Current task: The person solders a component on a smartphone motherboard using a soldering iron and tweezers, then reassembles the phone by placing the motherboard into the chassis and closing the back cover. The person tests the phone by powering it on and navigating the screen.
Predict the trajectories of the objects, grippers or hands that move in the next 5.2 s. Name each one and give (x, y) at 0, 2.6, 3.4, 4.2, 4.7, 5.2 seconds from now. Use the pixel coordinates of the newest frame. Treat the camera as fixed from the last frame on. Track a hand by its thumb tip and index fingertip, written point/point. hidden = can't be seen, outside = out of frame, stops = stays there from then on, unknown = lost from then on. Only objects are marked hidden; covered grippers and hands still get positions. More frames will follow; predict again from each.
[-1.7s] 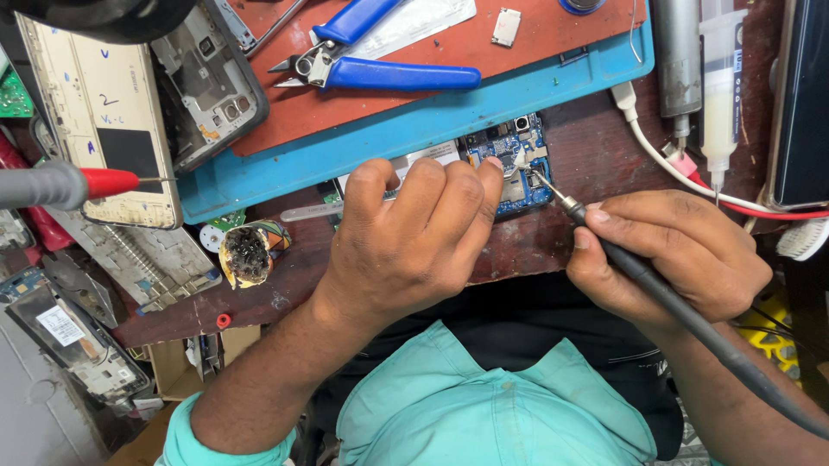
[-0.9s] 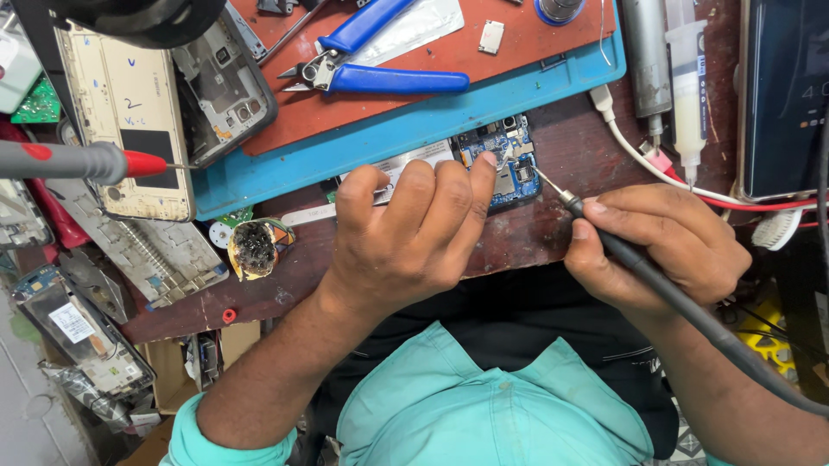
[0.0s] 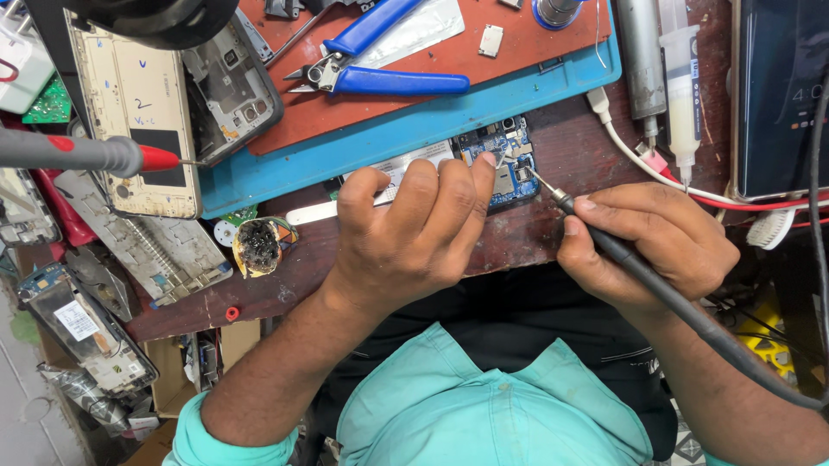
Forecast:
silver tweezers: (324, 211) outside outside stops
smartphone with exposed blue motherboard: (438, 172) (438, 172) (454, 192) (471, 214) (556, 225) (522, 232)
left hand: (462, 179)/(470, 160) outside (491, 282)/(442, 208) (500, 314)/(432, 223) (553, 328)/(534, 216) (530, 340)/(520, 155)

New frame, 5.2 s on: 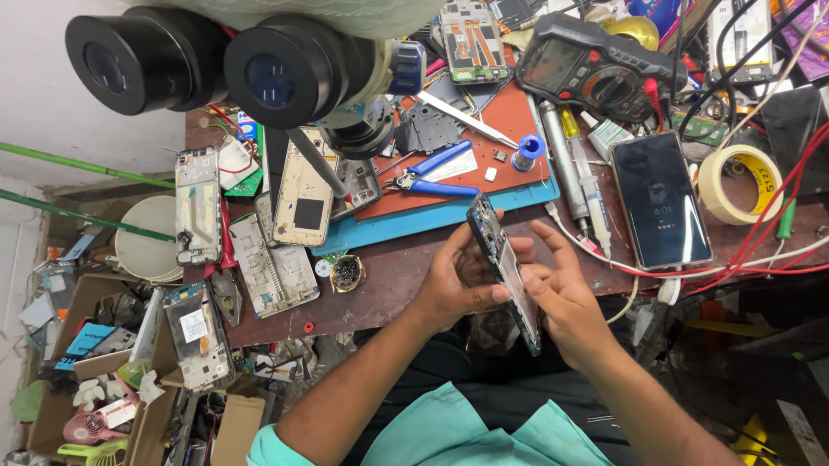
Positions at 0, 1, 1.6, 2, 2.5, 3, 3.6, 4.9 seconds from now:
smartphone with exposed blue motherboard: (505, 274) (500, 259) (500, 258) (485, 236) (510, 217) (510, 220) (487, 239) (496, 245)
left hand: (504, 297)/(499, 212) (511, 275)/(474, 193) (517, 275)/(472, 195) (489, 244)/(446, 188) (491, 253)/(473, 184) (496, 268)/(468, 186) (510, 295)/(509, 235) (515, 288)/(461, 189)
right hand: (526, 271)/(528, 225) (534, 274)/(527, 272) (537, 269)/(530, 270) (533, 258)/(510, 245) (508, 274)/(515, 212) (510, 274)/(517, 210) (518, 287)/(497, 239) (531, 264)/(516, 281)

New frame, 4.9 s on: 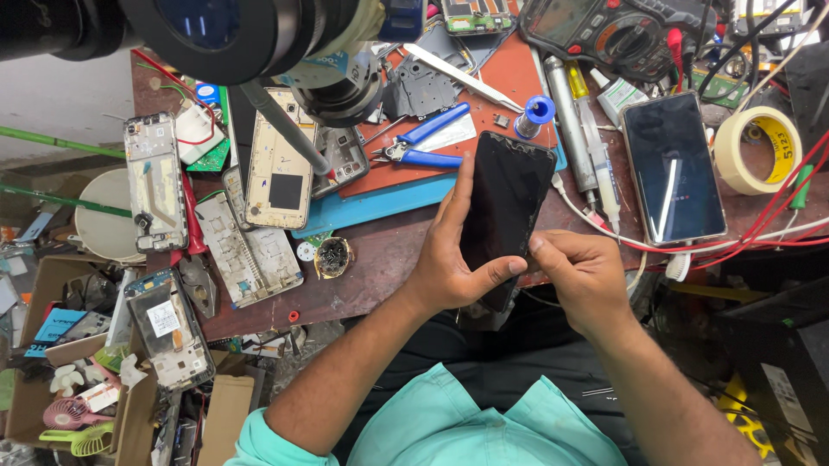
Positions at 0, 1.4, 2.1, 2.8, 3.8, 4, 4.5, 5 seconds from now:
smartphone with exposed blue motherboard: (503, 223) (507, 221) (507, 220) (510, 219) (525, 232) stops
left hand: (524, 270)/(462, 158) (531, 267)/(464, 152) (533, 268)/(467, 153) (531, 267)/(470, 155) (532, 316)/(471, 201) (530, 312)/(469, 198) (527, 313)/(468, 195) (529, 321)/(469, 195)
right hand: (538, 241)/(521, 260) (537, 236)/(534, 195) (539, 237)/(535, 200) (541, 237)/(540, 200) (542, 226)/(491, 221) (546, 231)/(496, 219) (555, 229)/(503, 216) (517, 234)/(497, 223)

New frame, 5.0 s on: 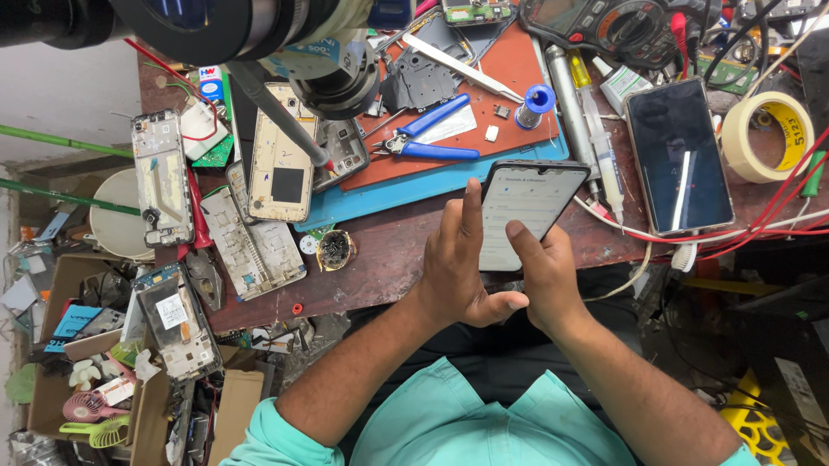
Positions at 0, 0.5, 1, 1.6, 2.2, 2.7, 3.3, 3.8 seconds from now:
smartphone with exposed blue motherboard: (525, 216) (524, 216) (523, 214) (521, 212) (566, 359) (577, 398) (576, 406) (502, 213)
left hand: (527, 308)/(465, 182) (524, 306)/(464, 181) (523, 303)/(463, 178) (517, 298)/(461, 179) (522, 393)/(510, 403) (578, 402)/outside (535, 444)/outside (443, 240)/(453, 161)
right hand: (516, 223)/(496, 212) (546, 223)/(506, 211) (544, 224)/(509, 206) (518, 235)/(505, 209) (626, 349)/(521, 309) (608, 383)/(536, 345) (598, 402)/(538, 356) (535, 248)/(501, 198)

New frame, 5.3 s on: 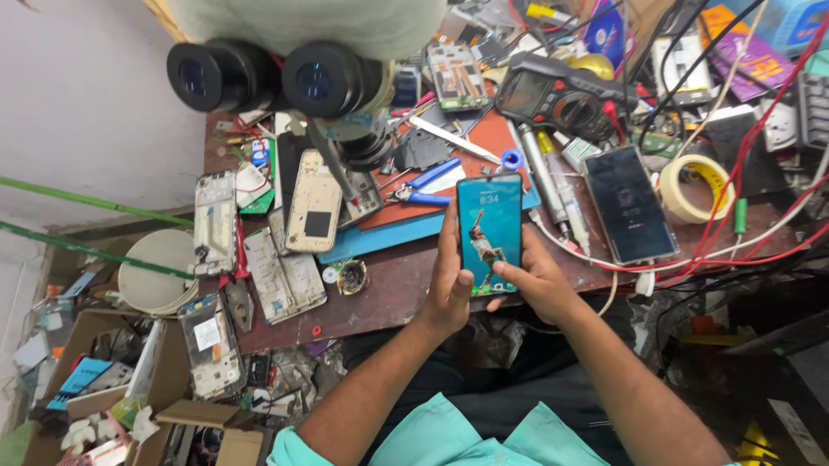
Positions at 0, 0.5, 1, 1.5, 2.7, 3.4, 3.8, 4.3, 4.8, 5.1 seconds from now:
smartphone with exposed blue motherboard: (490, 236) (486, 222) (494, 231) (493, 234) (495, 229) (499, 227) (494, 235) (491, 270) (483, 258) (480, 257)
left hand: (463, 276)/(451, 200) (503, 263)/(447, 187) (516, 278)/(459, 187) (517, 281)/(460, 190) (522, 274)/(457, 189) (520, 276)/(458, 188) (511, 283)/(463, 196) (479, 279)/(508, 247) (482, 304)/(490, 222) (481, 298)/(485, 232)
right hand: (488, 259)/(486, 217) (510, 231)/(485, 205) (521, 245)/(501, 242) (519, 258)/(503, 242) (523, 249)/(512, 224) unknown

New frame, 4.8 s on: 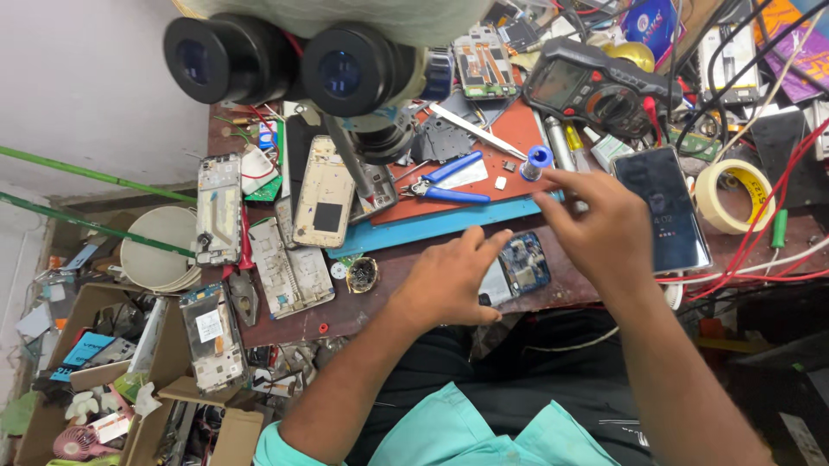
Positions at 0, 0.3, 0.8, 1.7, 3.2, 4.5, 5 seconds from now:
black plastic motherboard cover: (440, 140) (423, 144) (531, 184) (534, 315) (532, 263) (539, 267) (539, 267)
left hand: (494, 318)/(508, 232) (493, 311)/(502, 243) (498, 303)/(498, 245) (533, 311)/(544, 296) (534, 285)/(522, 234) (463, 146)/(463, 148) (499, 113)/(500, 114)
right hand: (541, 197)/(545, 172) (415, 165)/(426, 131) (539, 177)/(549, 156) (558, 348)/(563, 297) (560, 289)/(557, 205) (537, 274)/(557, 233) (542, 270)/(559, 242)

